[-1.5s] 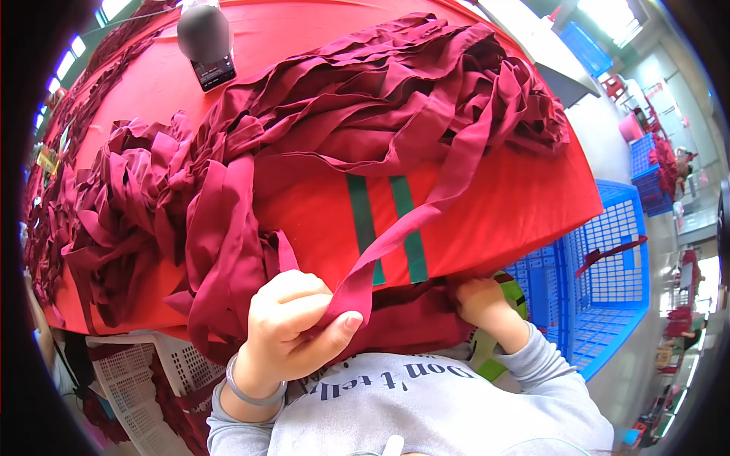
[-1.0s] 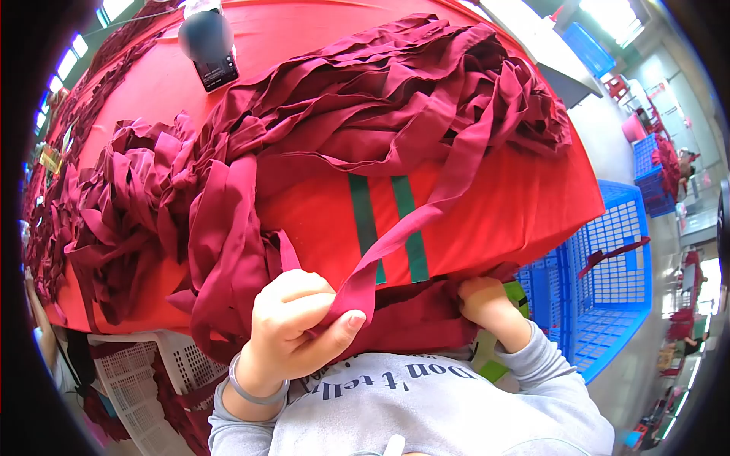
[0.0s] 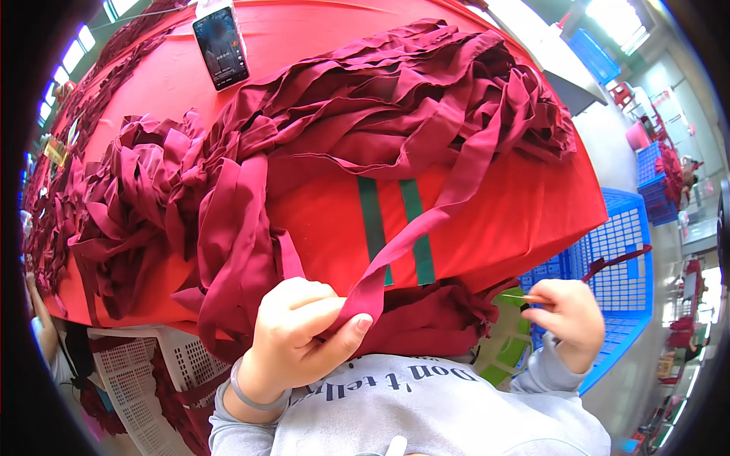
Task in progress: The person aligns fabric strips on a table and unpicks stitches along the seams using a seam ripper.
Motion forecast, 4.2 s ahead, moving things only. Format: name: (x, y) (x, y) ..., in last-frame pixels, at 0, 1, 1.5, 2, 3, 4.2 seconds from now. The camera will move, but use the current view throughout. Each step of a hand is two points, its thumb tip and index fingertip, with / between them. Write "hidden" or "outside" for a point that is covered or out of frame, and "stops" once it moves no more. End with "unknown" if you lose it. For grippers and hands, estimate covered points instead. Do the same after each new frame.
seam ripper with wooden handle: (529, 299) hidden hidden (604, 216) (423, 271) (419, 240)
maroon fabric strip: (367, 292) (398, 263) (395, 283) (400, 261) stops
left hand: (365, 323)/(342, 326) (309, 294)/(329, 277) (321, 301)/(300, 304) (285, 272)/(281, 260) (393, 305)/(403, 267) (393, 299)/(390, 263)
right hand: (528, 316)/(536, 305) (656, 187)/(651, 171) (622, 212)/(625, 217) (621, 186)/(619, 194) (432, 300)/(427, 272) (426, 272)/(424, 245)

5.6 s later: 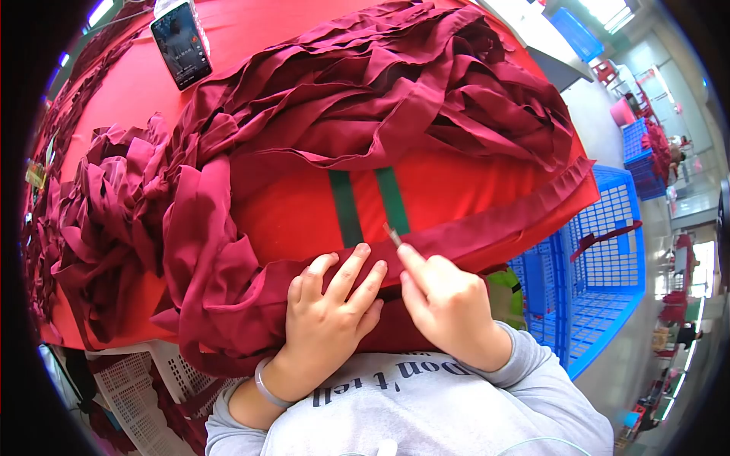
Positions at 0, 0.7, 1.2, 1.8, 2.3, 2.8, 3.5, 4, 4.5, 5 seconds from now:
seam ripper with wooden handle: (398, 242) (415, 258) (391, 254) (402, 266) (456, 228) (403, 255) (440, 328) (437, 298) (415, 329) (417, 327)
maroon fabric strip: (382, 258) (385, 254) (380, 257) (383, 258) (392, 254) (382, 272) (393, 316) (402, 307) (380, 319) (382, 317)
left hand: (372, 302)/(379, 265) (371, 302)/(380, 265) (370, 301)/(385, 266) (367, 300)/(386, 263) (362, 300)/(388, 265) (373, 299)/(373, 255) (394, 327)/(386, 322) (397, 329)/(385, 323) (393, 332)/(390, 318) (394, 323)/(392, 313)
right hand: (409, 279)/(406, 247) (414, 268)/(416, 239) (402, 286)/(397, 256) (415, 295)/(406, 267) (446, 244)/(449, 212) (395, 257)/(395, 253) (406, 320)/(403, 307) (428, 275)/(427, 273) (400, 308)/(403, 300) (400, 313)/(399, 308)

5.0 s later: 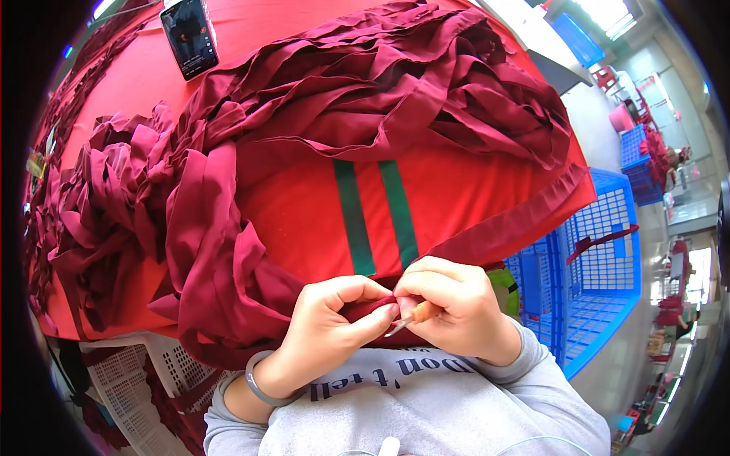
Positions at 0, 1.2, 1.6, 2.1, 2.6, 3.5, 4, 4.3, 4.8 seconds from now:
seam ripper with wooden handle: (420, 313) (419, 300) (416, 297) (453, 272) (428, 281) (478, 230) (473, 258) (474, 259) (470, 267)
maroon fabric strip: (386, 303) (379, 289) (382, 284) (406, 290) (404, 306) (362, 319) hidden hidden hidden
maroon fabric strip: hidden hidden hidden hidden hidden (318, 149) (318, 149) (335, 165) (326, 169)
left hand: (397, 310)/(395, 300) (379, 300)/(378, 285) (378, 298)/(375, 286) (390, 306)/(388, 299) (398, 328)/(401, 315) (302, 355)/(290, 356) (327, 195)/(321, 134) (317, 196)/(307, 163) (305, 176)/(301, 163)
right hand: (402, 300)/(403, 294) (413, 311)/(414, 270) (417, 310)/(412, 275) (431, 292)/(432, 263) (414, 278)/(415, 275) (460, 233)/(460, 218) (443, 257)/(444, 249) (444, 257)/(444, 252) (442, 267)/(443, 261)

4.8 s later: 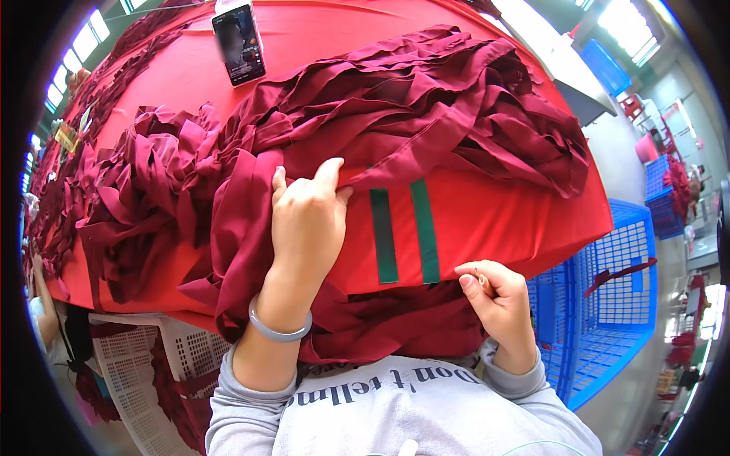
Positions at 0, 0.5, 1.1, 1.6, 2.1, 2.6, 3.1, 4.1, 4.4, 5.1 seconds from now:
seam ripper with wooden handle: (484, 282) (505, 251) hidden hidden hidden hidden (438, 275) (418, 267) (431, 258) (424, 263)
maroon fabric strip: (363, 182) (360, 232) (394, 287) (393, 277) (396, 270) (411, 261) stops
left hand: (343, 187)/(340, 175) (352, 259)/(343, 241) (349, 292)/(341, 287) (304, 275)/(293, 273) (305, 271)/(291, 267) (376, 299)/(388, 267) (398, 304)/(416, 266) (397, 295)/(403, 263) (398, 296)/(408, 265) (397, 295)/(410, 266)
right hand: (459, 279)/(459, 274) (474, 258)/(450, 241) (610, 224)/(597, 191) (621, 204)/(620, 199) (613, 194)/(612, 188) (629, 193)/(629, 200) (442, 292)/(440, 261) (427, 296)/(420, 266) (438, 287)/(436, 258) (433, 291)/(428, 263)

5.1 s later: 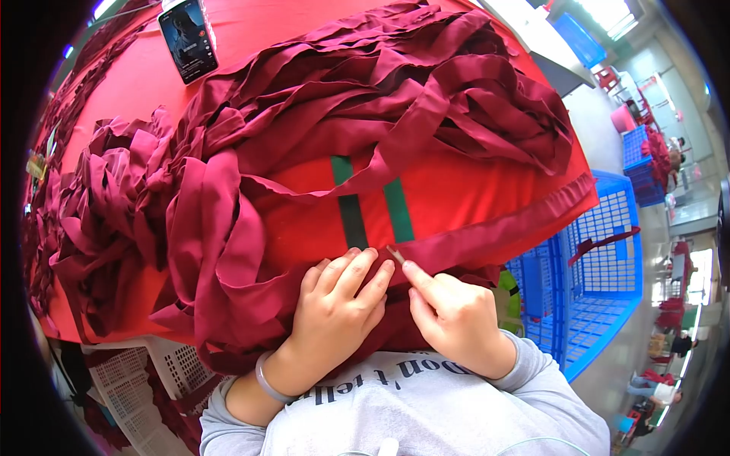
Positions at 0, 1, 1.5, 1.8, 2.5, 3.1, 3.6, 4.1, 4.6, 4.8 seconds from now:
seam ripper with wooden handle: (403, 261) (410, 258) (404, 263) (399, 262) (447, 291) (452, 267) (459, 250) (465, 233) (471, 216) (432, 247)
maroon fabric strip: (395, 262) (398, 260) (384, 273) (380, 278) (373, 355) hidden hidden hidden hidden hidden
maroon fabric strip: (370, 178) (370, 178) (370, 178) (370, 178) (370, 178) (393, 334) (398, 272) (388, 261) (411, 257) (406, 259)
left hand: (377, 297)/(387, 265) (378, 298)/(388, 266) (372, 297)/(372, 273) (375, 296)/(373, 264) (361, 345)/(355, 333) (350, 360)/(343, 346) (297, 283)/(280, 281) (310, 278)/(299, 262) (381, 309)/(392, 268) (381, 308)/(392, 267)
right hand: (415, 290)/(408, 261) (423, 287)/(416, 257) (396, 264)/(404, 257) (387, 258)/(398, 253) (414, 291)/(439, 311) (454, 237)/(420, 207) (628, 177)/(625, 167) (601, 179)/(605, 184) (482, 246)/(479, 220) (439, 276)/(439, 249)

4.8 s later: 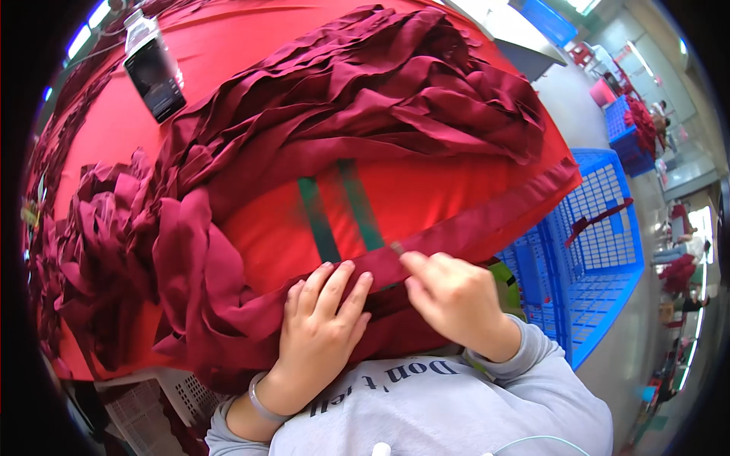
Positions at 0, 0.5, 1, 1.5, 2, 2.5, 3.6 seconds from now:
seam ripper with wooden handle: (403, 253) (390, 249) (374, 235) (437, 172) (614, 336) (600, 305) (595, 304)
maroon fabric strip: (379, 268) (374, 268) (364, 278) (340, 296) (313, 316) stops
left hand: (362, 317)/(366, 278) (369, 318)/(370, 278) (379, 320)/(346, 259) (381, 253)/(396, 227) (626, 348)/(632, 337) (606, 332)/(613, 327) (610, 329)/(613, 331)
right hand: (414, 281)/(410, 254) (403, 278)/(397, 255) (385, 242)/(366, 220) (117, 452)/(109, 438) unknown

